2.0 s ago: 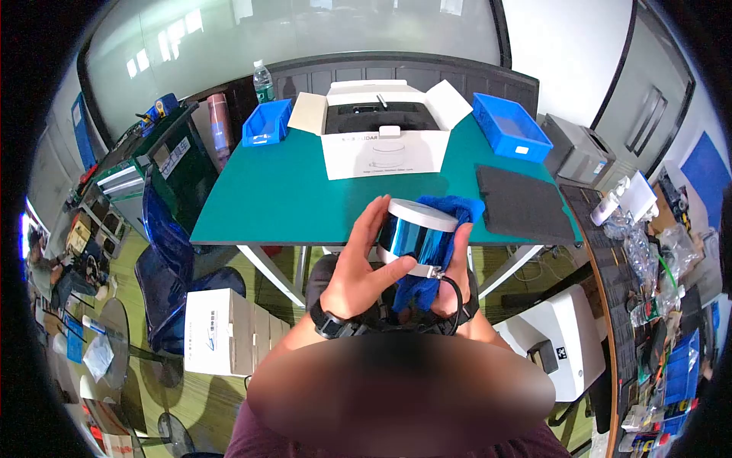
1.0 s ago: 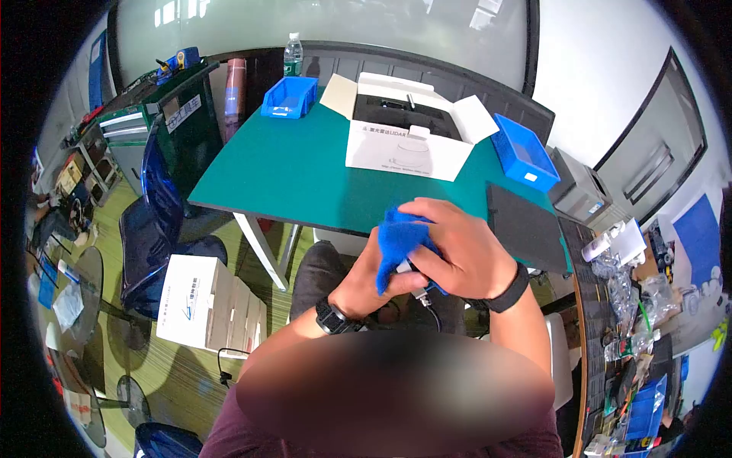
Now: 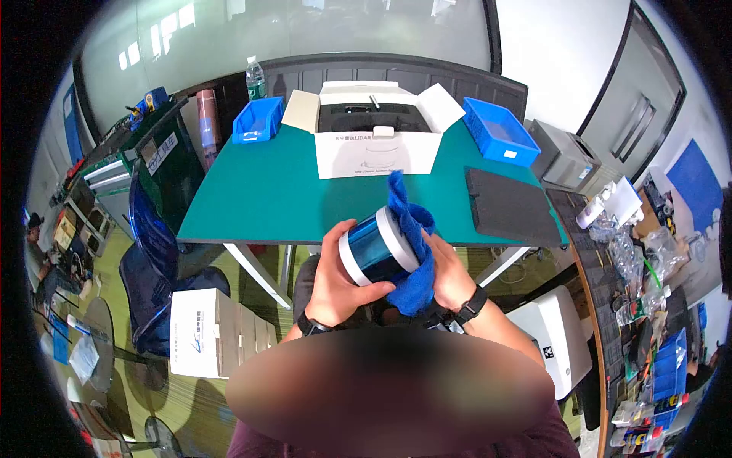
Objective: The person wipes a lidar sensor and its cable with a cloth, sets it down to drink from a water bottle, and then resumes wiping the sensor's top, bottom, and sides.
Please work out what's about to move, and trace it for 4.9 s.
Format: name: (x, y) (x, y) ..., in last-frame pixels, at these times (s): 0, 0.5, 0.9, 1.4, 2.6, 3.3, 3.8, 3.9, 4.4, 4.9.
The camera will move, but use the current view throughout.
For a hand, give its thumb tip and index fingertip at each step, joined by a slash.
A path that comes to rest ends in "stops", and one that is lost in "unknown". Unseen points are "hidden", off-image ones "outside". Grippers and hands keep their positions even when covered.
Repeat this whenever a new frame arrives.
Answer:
cylindrical lidar sensor with cable: (377, 247) (369, 230) (338, 197) (327, 191) (344, 196) (338, 189) (339, 196) (331, 191) stops
blue cloth: (413, 246) (417, 239) (376, 212) (445, 224) (353, 222) (540, 314) (617, 331) (604, 330) (458, 314) (496, 307)
left hand: (395, 293)/(352, 220) (387, 278)/(347, 211) (355, 234)/(332, 179) (335, 220)/(305, 177) (348, 202)/(360, 175) (352, 199)/(356, 173) (369, 200)/(372, 175) (416, 227)/(419, 198) (425, 312)/(416, 294) (193, 208)/(196, 216)
right hand: (420, 245)/(408, 229) (420, 242)/(418, 213) (386, 217)/(381, 199) (477, 200)/(465, 183) (367, 226)/(375, 221) (543, 306)/(536, 303) (626, 319)/(619, 313) (611, 318)/(605, 311) (478, 319)/(471, 309) (498, 307)/(493, 302)

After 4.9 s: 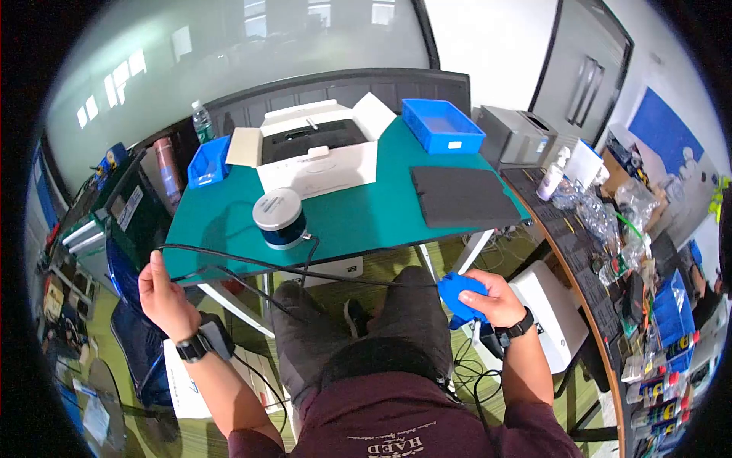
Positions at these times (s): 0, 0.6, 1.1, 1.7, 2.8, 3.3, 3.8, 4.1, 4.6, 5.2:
blue cloth: (461, 297) (423, 214) (418, 193) (382, 201) stops
clear water bottle with green label: (619, 264) (619, 264) (619, 264) (619, 264) hidden (607, 267) (489, 356) (537, 372) (443, 334) (439, 326)
white bottle cap: hidden hidden hidden hidden hidden (625, 239) (393, 347) (408, 352) (378, 340) (346, 327)
left hand: (159, 256)/(163, 263) (164, 204)/(170, 207) (210, 217)/(195, 206) (202, 253)/(197, 251) unknown
right hand: (459, 296)/(454, 292) (426, 187)/(417, 190) (419, 174)/(423, 160) (439, 236)/(449, 216) unknown

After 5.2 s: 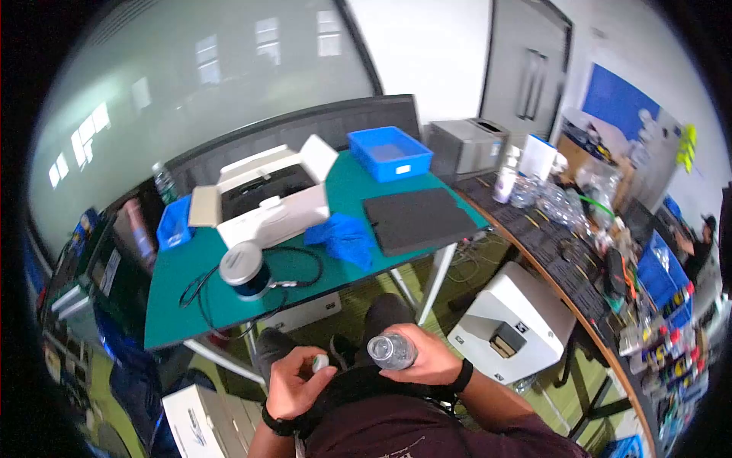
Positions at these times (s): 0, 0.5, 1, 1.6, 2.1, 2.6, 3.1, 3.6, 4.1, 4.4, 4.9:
clear water bottle with green label: (392, 350) (552, 362) outside hidden hidden hidden hidden hidden (444, 390) (384, 369) (387, 372)
white bottle cap: (320, 363) (316, 366) (312, 368) (309, 368) (305, 370) (309, 368) (310, 367) (309, 368) (300, 350) (323, 368) (362, 371)
left hand: (333, 370)/(323, 357) (320, 367)/(313, 365) (322, 368)/(311, 364) (317, 365)/(313, 360) (322, 369)/(311, 364) (319, 367)/(312, 363) (321, 368)/(312, 360) (319, 368)/(310, 363) (308, 356)/(303, 343) (331, 376)/(317, 347) (358, 385)/(346, 361)
right hand: (387, 375)/(388, 333) (449, 388)/(460, 331) (435, 388)/(433, 346) (324, 382)/(313, 371) (332, 419)/(283, 360) (342, 407)/(312, 351) (388, 375)/(439, 352) (404, 379)/(454, 335) (404, 407)/(392, 341) (382, 398)/(372, 352) (383, 398)/(374, 354)

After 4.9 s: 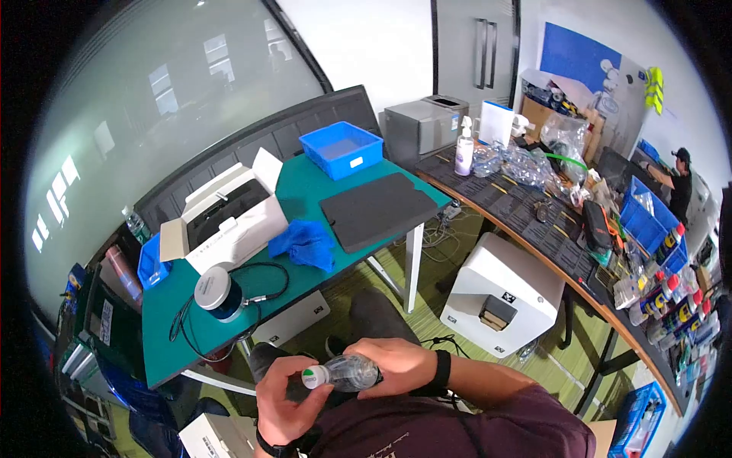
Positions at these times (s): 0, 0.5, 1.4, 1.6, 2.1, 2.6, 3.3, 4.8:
clear water bottle with green label: (347, 373) (356, 376) (367, 379) (365, 374) (412, 317) (590, 228) (607, 235) hidden
white bottle cap: (312, 377) (335, 380) (350, 378) (346, 374) (401, 301) (609, 199) (625, 209) hidden
left hand: (330, 388)/(311, 366) (331, 398)/(328, 372) (342, 395)/(328, 370) (342, 388)/(318, 369) (341, 377)/(317, 339) (273, 379)/(268, 376) (272, 380)/(270, 378) (274, 386)/(270, 382)
right hand: (364, 396)/(347, 354) (372, 398)/(355, 360) (384, 408)/(362, 369) (383, 402)/(361, 360) (414, 356)/(407, 309) (575, 224)/(595, 223) (568, 244)/(576, 252) (573, 242)/(579, 238)

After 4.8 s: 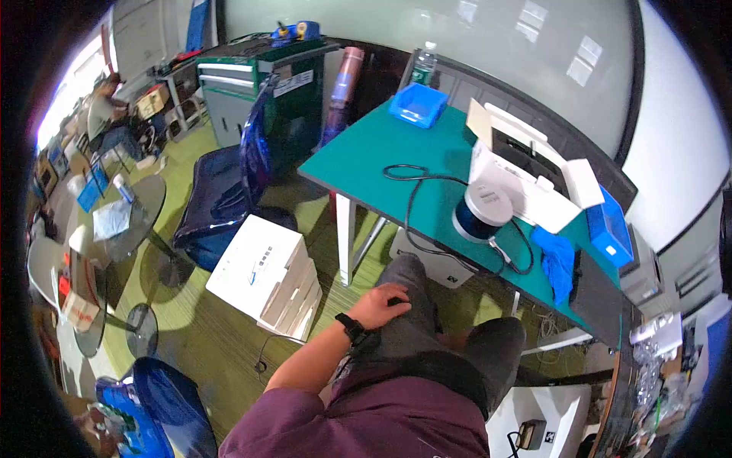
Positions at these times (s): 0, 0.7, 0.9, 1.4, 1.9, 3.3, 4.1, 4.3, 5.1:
cylindrical lidar sensor with cable: (482, 212) (482, 212) (482, 212) (484, 211) (449, 222) (449, 257) (459, 328) stops
blue cloth: (556, 261) (556, 261) (547, 246) (549, 247) (549, 249) (548, 255) (492, 344) (479, 338) (472, 342)
left hand: (407, 307)/(405, 299) (456, 238)/(450, 196) (483, 230)/(473, 172) (498, 236)/(480, 175) (415, 203)/(453, 204) (425, 238)/(471, 249) (446, 299)/(478, 315) stops
right hand: (612, 457)/outside (569, 264)/(589, 248) (551, 265)/(561, 254) (555, 266)/(563, 258) (556, 267)/(562, 261) (556, 270)/(563, 273) (491, 362)/(509, 326) (475, 360)/(478, 336) (468, 364)/(468, 342)

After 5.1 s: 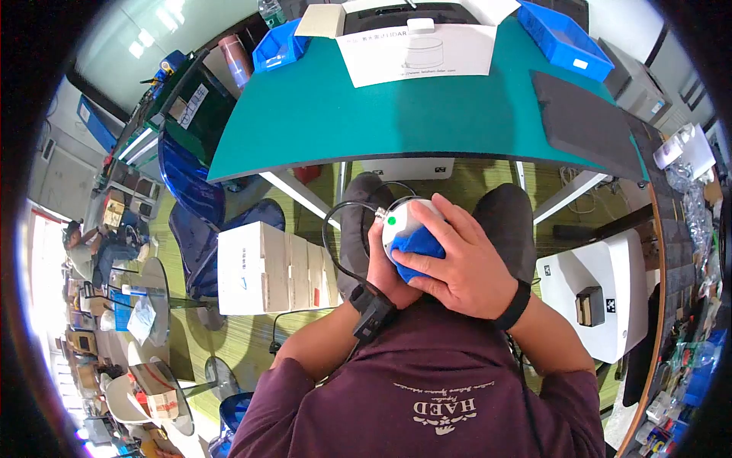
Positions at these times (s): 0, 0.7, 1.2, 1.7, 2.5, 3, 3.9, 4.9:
cylindrical lidar sensor with cable: (412, 232) (419, 231) (423, 251) (428, 277) (433, 259) (454, 252) (457, 247) (430, 226)
blue cloth: (419, 248) (498, 198) (436, 253) (461, 282) hidden hidden (499, 279) (490, 246)
left hand: (373, 217)/(428, 208) (377, 216)/(419, 201) (403, 234)/(416, 217) (396, 241)/(452, 233) (452, 333)/(425, 225) (454, 328)/(437, 254) (449, 316)/(412, 189) (436, 292)/(402, 177)
right hand: (418, 280)/(402, 254) (493, 235)/(495, 199) (417, 239)/(414, 217) (394, 288)/(386, 279) (418, 285)/(424, 227) (479, 230)/(479, 196) (494, 229)/(464, 201) (489, 202)/(446, 198)

